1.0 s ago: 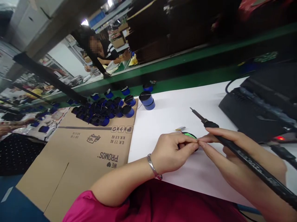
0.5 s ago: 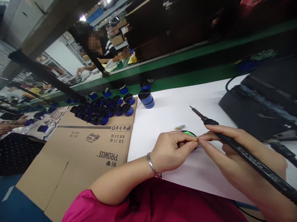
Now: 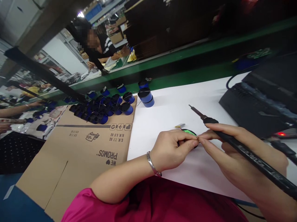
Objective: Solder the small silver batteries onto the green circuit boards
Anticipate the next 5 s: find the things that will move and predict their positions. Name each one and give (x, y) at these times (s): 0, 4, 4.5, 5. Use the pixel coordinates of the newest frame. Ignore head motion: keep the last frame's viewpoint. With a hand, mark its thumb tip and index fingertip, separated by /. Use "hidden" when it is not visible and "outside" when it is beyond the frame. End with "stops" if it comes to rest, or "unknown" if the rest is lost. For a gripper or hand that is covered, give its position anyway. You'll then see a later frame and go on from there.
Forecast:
black soldering iron: (240, 149) hidden hidden (226, 158)
left hand: (198, 142)/(202, 141) (188, 142)/(190, 146) stops

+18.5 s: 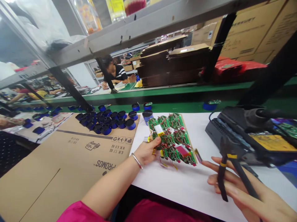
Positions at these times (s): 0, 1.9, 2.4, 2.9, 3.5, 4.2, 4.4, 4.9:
green circuit board panel with silver batteries: (172, 139) (175, 141) (179, 146) (182, 148) (185, 153) (190, 161) (190, 163) (190, 159)
black cutters with yellow bands: (228, 163) (215, 178) (216, 176) (216, 173) (217, 164) (221, 165) (223, 168) (228, 177)
left hand: (161, 138)/(163, 136) (167, 137)/(168, 140) (173, 144)/(172, 143) (173, 145)/(174, 147) (177, 149)/(177, 146) (178, 152)/(180, 156) (179, 153)/(181, 158) (183, 154)/(182, 153)
right hand: (225, 183)/(215, 161) (220, 203)/(218, 208) unknown

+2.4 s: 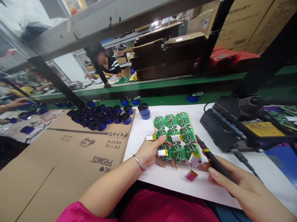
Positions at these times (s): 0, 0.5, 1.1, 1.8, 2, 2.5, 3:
green circuit board panel with silver batteries: (175, 138) (178, 140) (181, 144) (187, 152) (186, 153) (186, 149) (182, 143)
black cutters with yellow bands: (210, 163) (210, 161) (212, 152) (216, 153) (217, 156) (222, 164) (218, 172)
left hand: (170, 136)/(169, 135) (170, 136)/(171, 138) (173, 140)/(174, 137) (175, 144)/(176, 147) (176, 144)/(177, 148) (180, 145)/(179, 144) (176, 139)/(175, 142)

